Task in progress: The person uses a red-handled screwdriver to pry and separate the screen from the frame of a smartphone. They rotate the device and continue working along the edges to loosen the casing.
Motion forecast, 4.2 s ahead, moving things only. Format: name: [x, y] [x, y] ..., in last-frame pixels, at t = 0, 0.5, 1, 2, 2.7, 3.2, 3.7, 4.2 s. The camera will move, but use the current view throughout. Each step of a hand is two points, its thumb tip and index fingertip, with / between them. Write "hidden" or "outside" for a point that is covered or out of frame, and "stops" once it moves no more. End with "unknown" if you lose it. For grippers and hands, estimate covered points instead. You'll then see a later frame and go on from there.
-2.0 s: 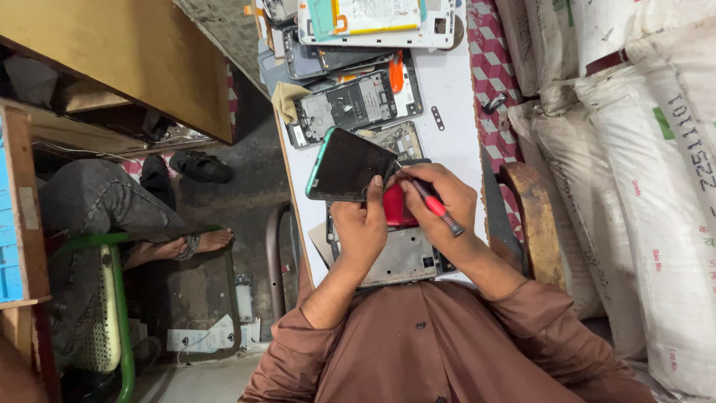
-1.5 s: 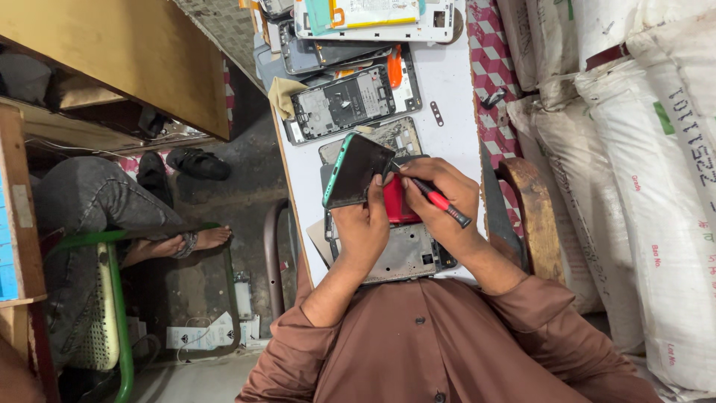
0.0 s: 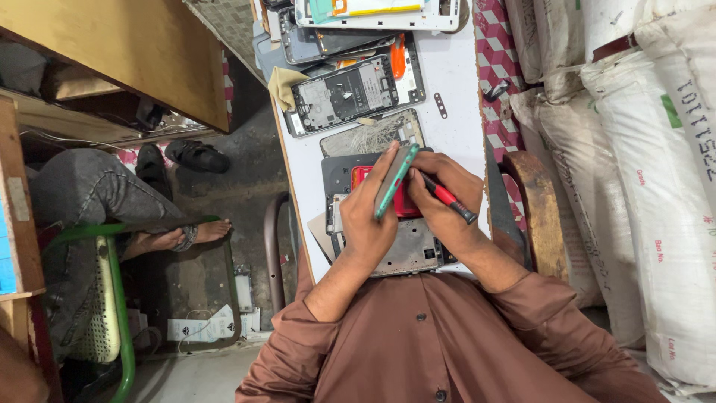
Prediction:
teal-edged smartphone: [396, 180] [381, 177] [393, 178] [400, 178] [405, 174] [402, 176] [404, 173] [387, 165]

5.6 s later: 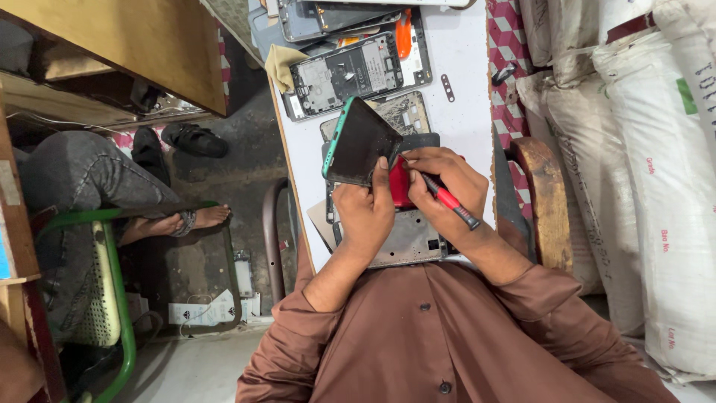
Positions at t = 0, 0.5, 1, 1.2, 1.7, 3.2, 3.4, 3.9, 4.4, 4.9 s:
teal-edged smartphone: [360, 143] [373, 149] [382, 153] [393, 158] [404, 158] [403, 154] [404, 153] [403, 158] [393, 152] [383, 131]
red-handled screwdriver: [443, 195] [443, 193] [447, 191] [448, 188] [446, 188] [449, 185] [449, 184] [449, 193] [445, 190] [432, 173]
left hand: [384, 162]/[388, 172] [387, 164]/[391, 160] [387, 165]/[386, 152] [382, 174]/[393, 137] [383, 174]/[398, 135] [379, 180]/[396, 137] [380, 179]/[396, 136] [382, 182]/[396, 140] [381, 175]/[392, 136] [374, 153]/[379, 114]
right hand: [415, 172]/[417, 161] [414, 169]/[418, 161] [417, 168]/[420, 160] [418, 166]/[421, 158] [414, 164]/[420, 156] [417, 164]/[420, 157] [420, 163]/[421, 157] [417, 172]/[420, 164] [411, 173]/[410, 161] [400, 156]/[402, 144]

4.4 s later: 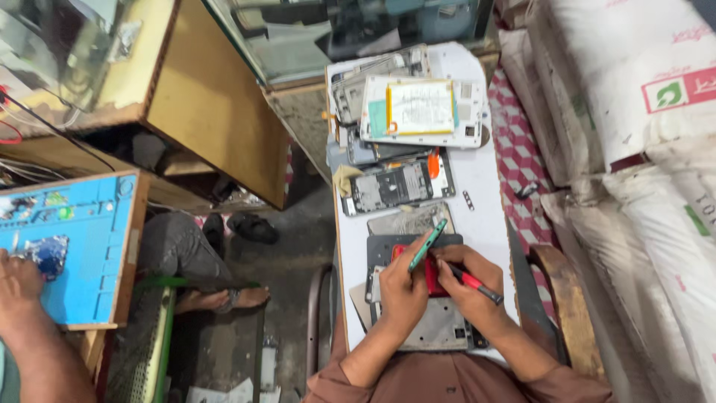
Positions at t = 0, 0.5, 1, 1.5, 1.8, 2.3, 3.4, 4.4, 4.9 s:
teal-edged smartphone: [427, 245] [420, 229] [426, 235] [430, 237] [429, 236] [426, 232] [412, 245] [395, 239] [404, 240]
red-handled screwdriver: [470, 281] [459, 266] [459, 274] [468, 262] [474, 258] [472, 261] [481, 274] [482, 288] [491, 285]
left hand: [417, 263]/[427, 233] [412, 245]/[419, 216] [417, 254]/[425, 223] [420, 249]/[426, 224] [419, 249]/[427, 223] [418, 248]/[425, 222] [425, 254]/[431, 248] [421, 265]/[409, 255] [417, 266]/[407, 254]
right hand: [441, 264]/[440, 254] [433, 249]/[435, 240] [437, 254]/[441, 245] [444, 246]/[439, 236] [447, 244]/[440, 235] [444, 243]/[437, 234] [459, 258]/[457, 253] [458, 273]/[455, 268] [469, 270]/[459, 273]

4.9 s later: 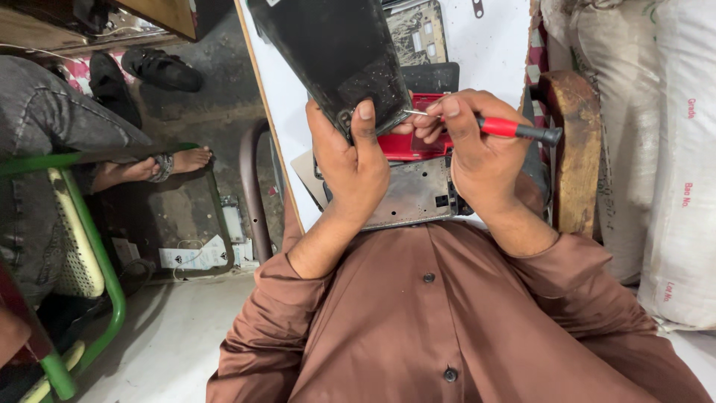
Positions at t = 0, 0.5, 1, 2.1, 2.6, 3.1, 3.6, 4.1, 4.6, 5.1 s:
teal-edged smartphone: [338, 58] [353, 62] [351, 64] [392, 69] [389, 68] [403, 68] [420, 71] [386, 67] [399, 67] [420, 68]
red-handled screwdriver: [488, 125] [492, 119] [494, 124] [504, 109] [511, 115] [511, 112] [512, 104] [510, 114] [507, 115] [503, 119]
left hand: [364, 105]/[348, 87] [365, 104]/[353, 92] [365, 102]/[349, 89] [389, 108]/[378, 91] [389, 104]/[381, 90] [393, 108]/[384, 89] [399, 112]/[392, 92] [388, 104]/[379, 90] [393, 104]/[384, 86] [402, 108]/[395, 83]
right hand: [453, 103]/[437, 110] [459, 96]/[434, 115] [466, 105]/[446, 109] [476, 82]/[447, 121] [494, 91]/[460, 117] [486, 86]/[456, 121] [485, 81]/[456, 125] [486, 88]/[458, 118] [478, 87]/[457, 115] [475, 87]/[454, 120]

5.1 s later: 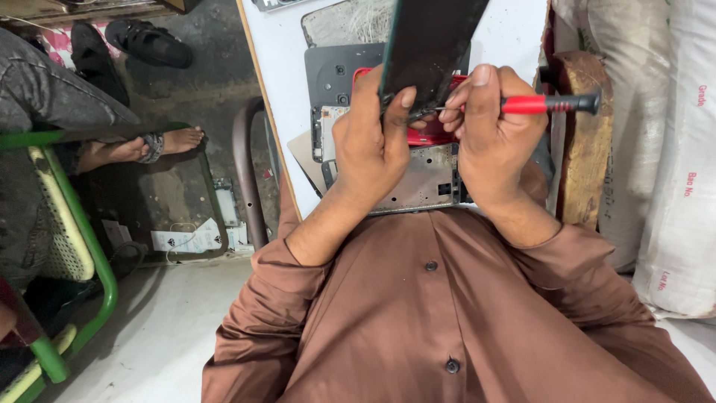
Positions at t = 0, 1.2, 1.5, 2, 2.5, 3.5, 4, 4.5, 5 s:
teal-edged smartphone: [428, 49] [365, 42] [370, 43] [390, 43] [399, 43] [377, 36] [371, 29] [363, 22] [320, 29]
red-handled screwdriver: [515, 105] [501, 124] [482, 126] [460, 129] [457, 127] [648, 70] [655, 51] [690, 52] [453, 149]
left hand: [408, 92]/[400, 65] [379, 84]/[369, 71] [383, 83]/[366, 67] [381, 94]/[365, 57] [387, 93]/[372, 57] [377, 93]/[371, 63] [378, 94]/[372, 68] [378, 88]/[372, 71] [371, 88]/[330, 54]
right hand: [486, 71]/[461, 106] [469, 122]/[461, 89] [447, 90]/[445, 82] [410, 104]/[424, 102] [426, 106]/[429, 110] [630, 12]/[648, 4] [616, 10]/[645, 6] [690, 5]/outside [418, 132]/[421, 98]

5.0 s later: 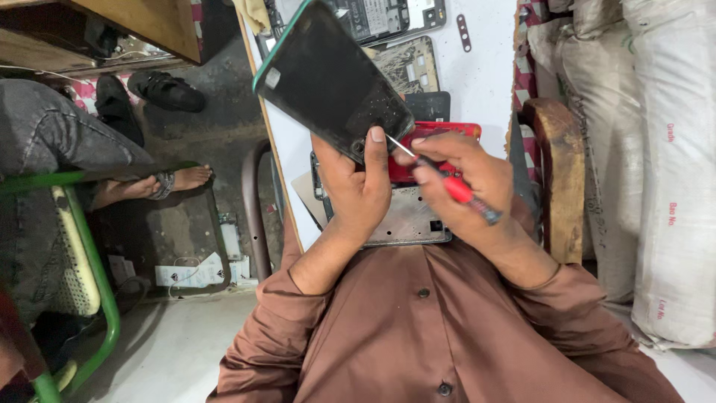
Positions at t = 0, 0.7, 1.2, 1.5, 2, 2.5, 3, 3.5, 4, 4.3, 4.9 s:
teal-edged smartphone: [331, 83] [316, 121] [323, 132] [322, 121] [326, 116] [344, 129] [379, 124] [443, 92] [400, 94] [401, 93] [421, 74]
red-handled screwdriver: [447, 181] [440, 182] [443, 175] [444, 170] [444, 171] [453, 166] [458, 171] [464, 171] [460, 171] [463, 172] [463, 176]
left hand: [375, 131]/[340, 103] [367, 135]/[377, 111] [377, 132]/[381, 110] [375, 131]/[389, 121] [374, 128]/[393, 109] [385, 132]/[392, 115] [394, 138]/[391, 126] [388, 130]/[389, 120] [362, 129]/[360, 119] stops
right hand: [416, 167]/[418, 139] [416, 164]/[421, 148] [421, 155]/[429, 137] [422, 154]/[428, 138] [422, 151]/[426, 135] [430, 150]/[436, 133] [430, 145]/[443, 132] [431, 146]/[436, 142] [425, 150]/[427, 151] [428, 154]/[428, 155] [428, 155]/[431, 152]

